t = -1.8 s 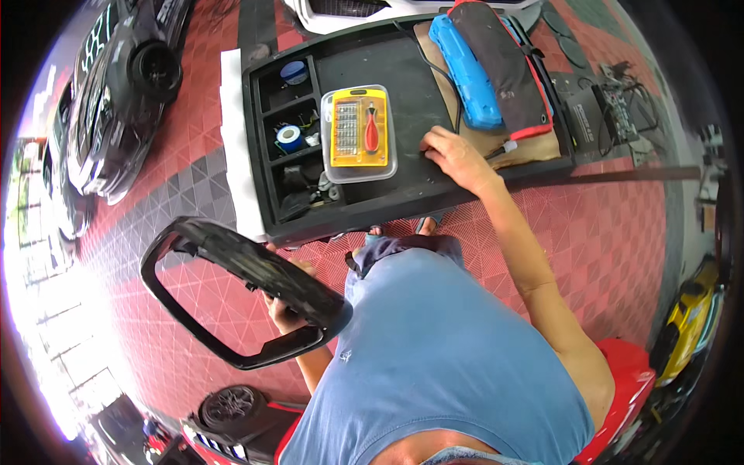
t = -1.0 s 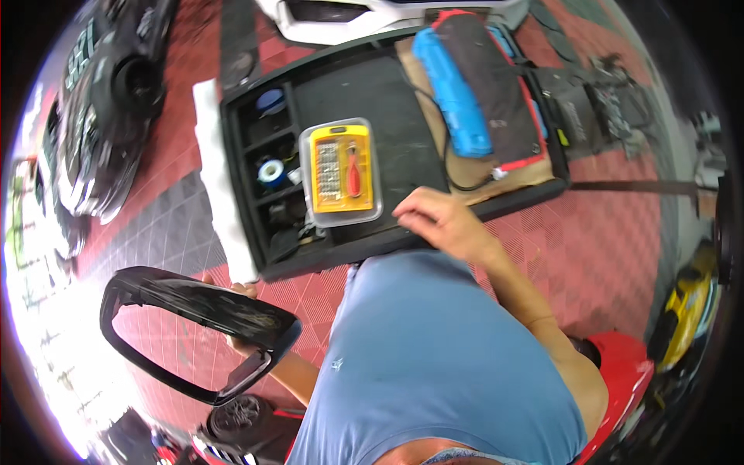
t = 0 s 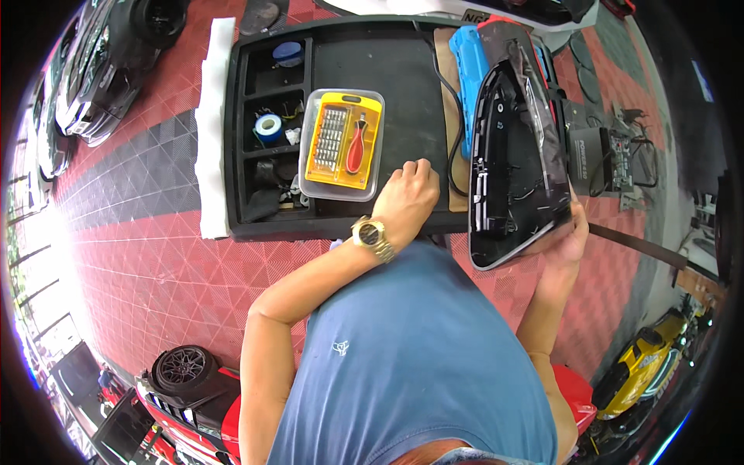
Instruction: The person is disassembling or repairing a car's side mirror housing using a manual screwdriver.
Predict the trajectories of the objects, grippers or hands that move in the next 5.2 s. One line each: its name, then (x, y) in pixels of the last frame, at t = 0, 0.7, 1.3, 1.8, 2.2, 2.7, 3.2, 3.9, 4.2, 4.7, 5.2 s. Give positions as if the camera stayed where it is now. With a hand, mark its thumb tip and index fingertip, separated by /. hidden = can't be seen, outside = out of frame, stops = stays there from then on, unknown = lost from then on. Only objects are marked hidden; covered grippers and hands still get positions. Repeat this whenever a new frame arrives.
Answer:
black side mirror housing: (517, 157) (480, 150) (438, 162) (440, 158) (439, 157) stops
yellow screwdriver bit case: (344, 141) (344, 141) (344, 141) (344, 141) (344, 141) (344, 141) (344, 141) (336, 149) (319, 158) (301, 167) (299, 165)
red-handled screwdriver: (356, 145) (356, 145) (356, 145) (356, 145) (356, 145) (356, 145) (356, 145) (349, 155) (338, 159) (318, 161) (317, 157)
left hand: (420, 189)/(425, 179) (418, 186)/(419, 175) (339, 62)/(344, 49) (362, 63)/(363, 60) (333, 58)/(338, 46) (264, 360)/(231, 356) (333, 203)/(322, 142) (323, 197)/(315, 163) (275, 190)/(277, 149) (261, 164)/(287, 117) (255, 165)/(286, 116)
right hand: (566, 202)/(551, 167) (530, 187)/(516, 150) (477, 186)/(471, 157) (483, 182)/(478, 158) (491, 183)/(485, 159) (484, 173)/(476, 157) (501, 226)/(508, 192) (354, 197)/(369, 164) (356, 181)/(361, 144) (308, 210)/(324, 135) (312, 208)/(328, 133)

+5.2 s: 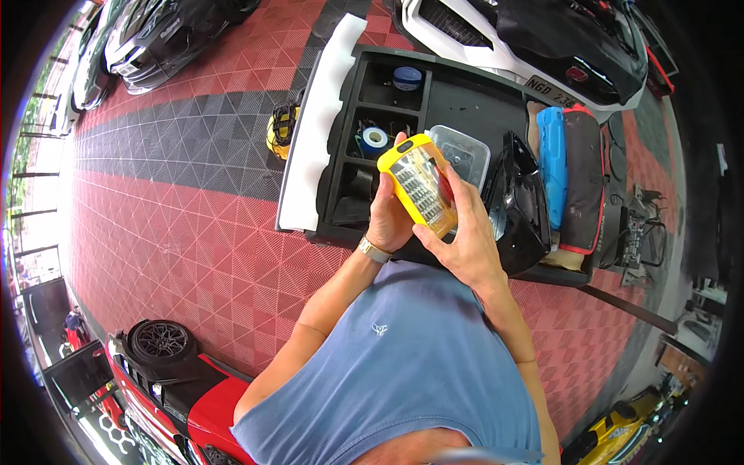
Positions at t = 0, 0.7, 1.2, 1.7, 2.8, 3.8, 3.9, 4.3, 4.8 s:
yellow screwdriver bit case: (421, 186) (423, 187) (440, 191) (443, 193) (446, 190) (452, 192) (452, 195) (426, 203) (432, 204)
red-handled screwdriver: (442, 185) (434, 195) (429, 194) (432, 196) (452, 197) (466, 196) (467, 199) (442, 206) (449, 210)
left hand: (383, 172)/(406, 136) (389, 157)/(408, 152) (440, 209)/(421, 145) (433, 217)/(440, 145) (429, 240)/(442, 163) (396, 149)/(418, 124) (387, 147)/(422, 134) (369, 164)/(437, 161) (380, 161)/(440, 166)
right hand: (420, 228)/(453, 166) (449, 205)/(445, 181) (443, 214)/(444, 177) (448, 212)/(441, 181) (470, 196)/(438, 175) (498, 188)/(436, 173) (498, 189)/(436, 174) (457, 176)/(465, 161) (433, 155)/(431, 156)

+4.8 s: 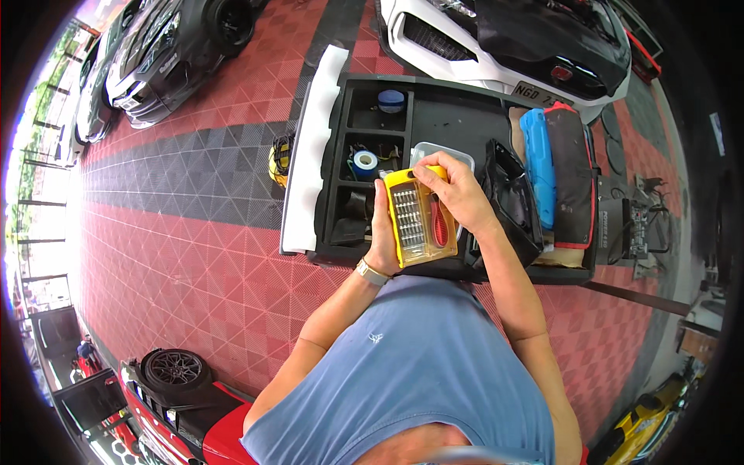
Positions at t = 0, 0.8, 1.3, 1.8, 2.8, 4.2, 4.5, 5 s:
yellow screwdriver bit case: (421, 216) (420, 224) (423, 229) (419, 230) (405, 258) (427, 199) (431, 191) (427, 197)
red-handled screwdriver: (438, 221) (436, 229) (438, 236) (433, 238) (412, 273) (415, 196) (415, 180) (410, 179)
left hand: (369, 181)/(426, 180) (375, 189)/(422, 191) (396, 219)/(425, 205) (394, 222)/(424, 210) (390, 207)/(434, 233) (434, 161)/(433, 156) (418, 158)/(423, 156) (416, 159)/(424, 157)
right hand: (417, 170)/(416, 172) (414, 181)/(415, 185) (419, 186)/(419, 190) (416, 189)/(416, 187) (439, 219)/(427, 210) (431, 245)/(435, 220) (416, 203)/(420, 195) (410, 185)/(426, 179)

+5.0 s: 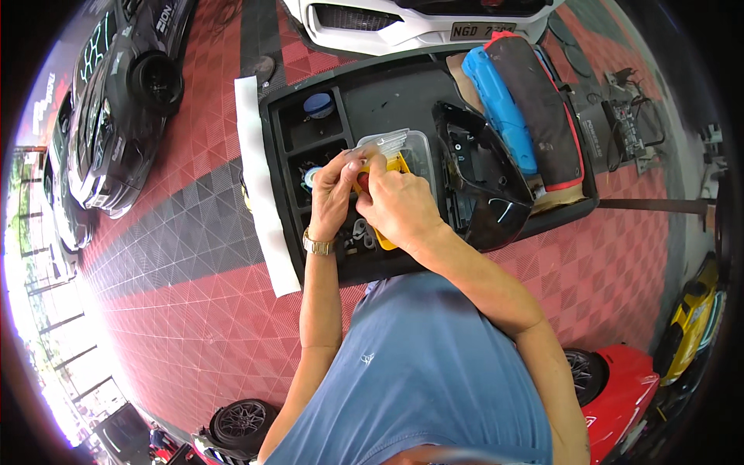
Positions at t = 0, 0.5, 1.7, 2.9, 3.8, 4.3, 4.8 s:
red-handled screwdriver: (364, 183) (469, 253) (566, 196) (515, 270) (433, 251) (433, 244) (451, 266)
left hand: (360, 161)/(369, 153) (330, 186)/(320, 171) (312, 153)/(313, 147) (389, 268)/(390, 259) (396, 247)/(406, 243) (398, 243)/(411, 235) (417, 266)/(425, 264)
right hand: (366, 189)/(379, 176) (462, 258)/(469, 223) (571, 194)/(543, 178) (510, 250)/(488, 246) (407, 257)/(409, 246) (408, 251)/(411, 241) (431, 265)/(426, 256)

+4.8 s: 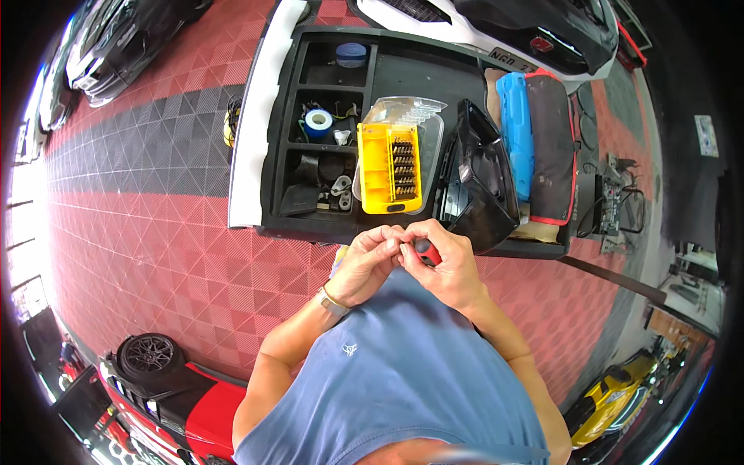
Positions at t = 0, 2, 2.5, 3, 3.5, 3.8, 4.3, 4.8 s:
red-handled screwdriver: (427, 252) hidden (428, 189) (419, 198) (411, 201) (407, 202) stops
left hand: (392, 240)/(401, 242) (376, 226)/(381, 216) (371, 201)/(374, 196) (366, 192)/(370, 187) (361, 188)/(367, 183) (363, 189)/(368, 184) (369, 194)/(372, 189) (372, 195)/(369, 190)
right hand: (406, 245)/(406, 233) (417, 164)/(421, 160) (405, 177)/(405, 172) (386, 195)/(389, 190) (381, 193)/(380, 184) (383, 189)/(384, 181) (385, 194)/(389, 186) (386, 196)/(394, 189)

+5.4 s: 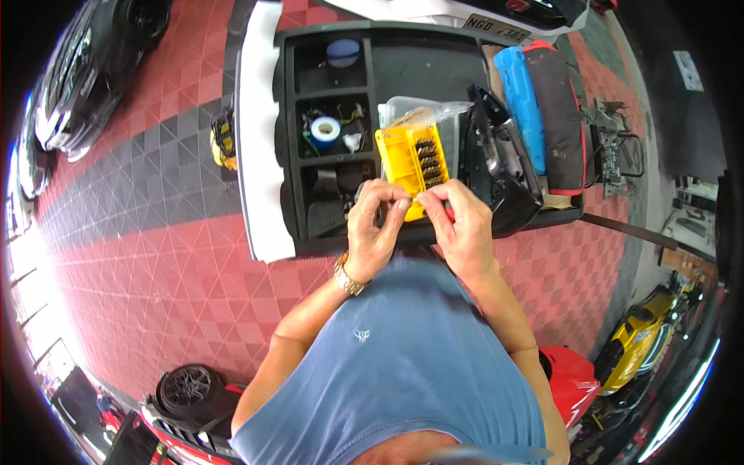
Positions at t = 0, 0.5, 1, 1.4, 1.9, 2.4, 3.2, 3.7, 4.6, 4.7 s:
black side mirror housing: (502, 163) (502, 163) (502, 163) (502, 163) (502, 163) (502, 163) (502, 163) (502, 163) (469, 165) (467, 166)
red-handled screwdriver: (450, 214) (571, 232) (577, 231) (539, 241) (476, 247) (548, 210) (539, 200) (544, 222) (575, 168) (575, 168)
small metal screwdriver bit: (416, 199) (541, 223) (558, 220) (517, 226) (446, 228) (473, 205) (494, 207) (520, 235) (555, 179) (555, 179)
small dark screw: (409, 201) (403, 115) (397, 63) hidden hidden hidden hidden hidden hidden hidden
left hand: (405, 202)/(401, 199) (398, 52)/(397, 47) (391, 64)/(396, 61) (376, 76)/(380, 57) (434, 238)/(444, 231) (468, 209)/(470, 204) (492, 210)/(492, 207) (516, 237)/(517, 231) (455, 217)/(437, 203) (452, 214)/(435, 204)
right hand: (421, 199)/(435, 198) (548, 214)/(547, 219) (566, 214)/(561, 220) (528, 217)/(523, 229) (458, 233)/(453, 241) (558, 210)/(555, 195) (547, 202)/(546, 184) (556, 219)/(540, 216) (592, 160)/(571, 159) (592, 160)/(572, 158)

